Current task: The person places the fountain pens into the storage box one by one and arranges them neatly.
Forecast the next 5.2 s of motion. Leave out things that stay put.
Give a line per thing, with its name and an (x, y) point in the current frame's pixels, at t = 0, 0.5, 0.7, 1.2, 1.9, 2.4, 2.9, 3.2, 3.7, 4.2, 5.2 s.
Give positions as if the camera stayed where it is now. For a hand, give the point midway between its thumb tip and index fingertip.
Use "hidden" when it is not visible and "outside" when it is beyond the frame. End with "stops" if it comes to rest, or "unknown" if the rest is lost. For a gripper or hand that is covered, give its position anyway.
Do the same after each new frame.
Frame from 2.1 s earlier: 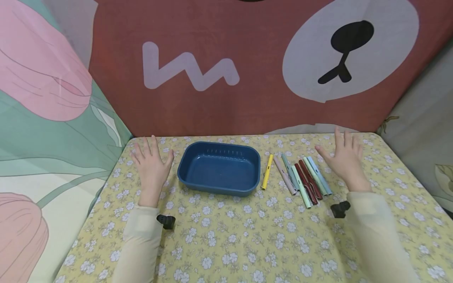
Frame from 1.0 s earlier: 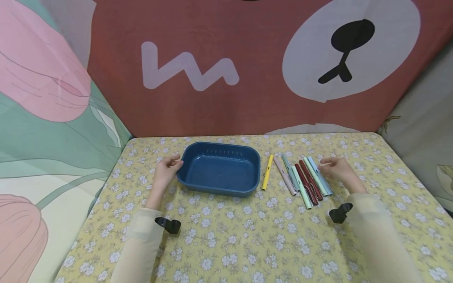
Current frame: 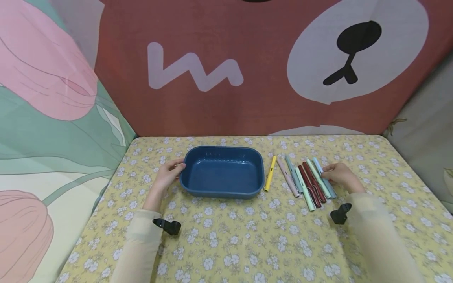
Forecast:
light blue fountain pen: (324, 177) (328, 168) (324, 164) (305, 157) (271, 155) (246, 158) (230, 164) (223, 168) (214, 172) (208, 174) (203, 175)
right hand: (324, 174) (328, 164) (323, 160) (304, 152) (271, 150) (245, 153) (230, 159) (223, 164) (213, 170) (209, 173) (203, 176)

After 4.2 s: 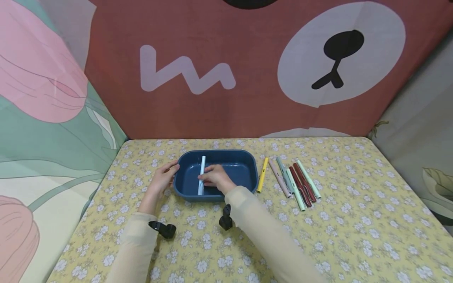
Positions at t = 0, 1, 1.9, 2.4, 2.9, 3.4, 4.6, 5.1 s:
right hand: (202, 174) (196, 178) (196, 182) (198, 179) (208, 168) (230, 154) (270, 161) (270, 165)

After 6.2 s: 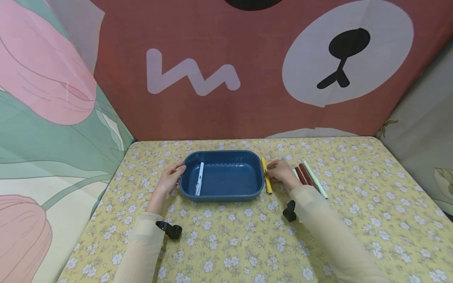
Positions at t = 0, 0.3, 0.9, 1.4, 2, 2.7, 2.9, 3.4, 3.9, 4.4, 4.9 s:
dark blue plastic storage box: (222, 175) (222, 175) (222, 175) (222, 175) (229, 174) (238, 176) stops
yellow fountain pen: (267, 175) (266, 175) (270, 171) (276, 161) (270, 155) (248, 162) (242, 165) (231, 171) (225, 174) (222, 177) (221, 178)
left hand: (186, 163) (186, 163) (186, 163) (186, 165) (190, 166) (200, 169) (201, 169) (201, 165) stops
right hand: (267, 171) (267, 171) (270, 167) (278, 157) (273, 152) (250, 157) (243, 161) (232, 168) (226, 171) (223, 174) (221, 177)

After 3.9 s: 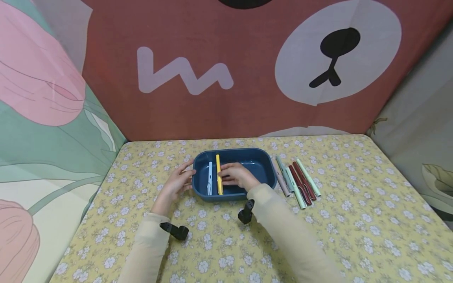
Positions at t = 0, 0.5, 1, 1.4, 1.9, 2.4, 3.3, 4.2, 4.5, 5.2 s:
right hand: (220, 171) (217, 174) (216, 176) (216, 177) (216, 178) (216, 177) (218, 168) (230, 155) (246, 148) (286, 147)

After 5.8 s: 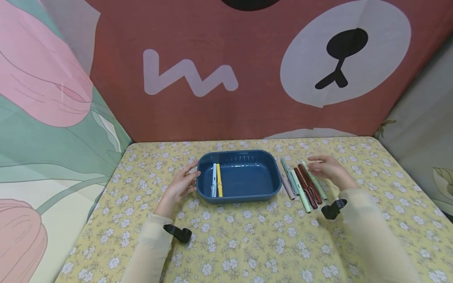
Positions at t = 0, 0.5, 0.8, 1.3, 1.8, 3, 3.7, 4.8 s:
pale green fountain pen: (314, 180) (314, 180) (314, 180) (314, 180) (314, 180) (314, 180) (314, 179) (317, 171)
right hand: (311, 162) (316, 167) (316, 169) (315, 170) (314, 171) (311, 174) (312, 174) (316, 163)

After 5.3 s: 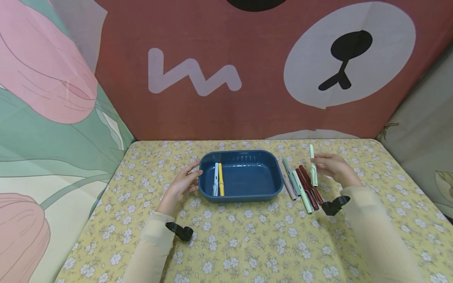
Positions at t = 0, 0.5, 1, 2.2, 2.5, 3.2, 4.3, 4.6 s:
pale green fountain pen: (313, 165) (305, 160) (295, 158) (261, 163) (253, 167) (239, 174) (228, 176) (226, 176)
right hand: (315, 157) (307, 151) (298, 149) (262, 154) (255, 158) (240, 167) (228, 171) (228, 171)

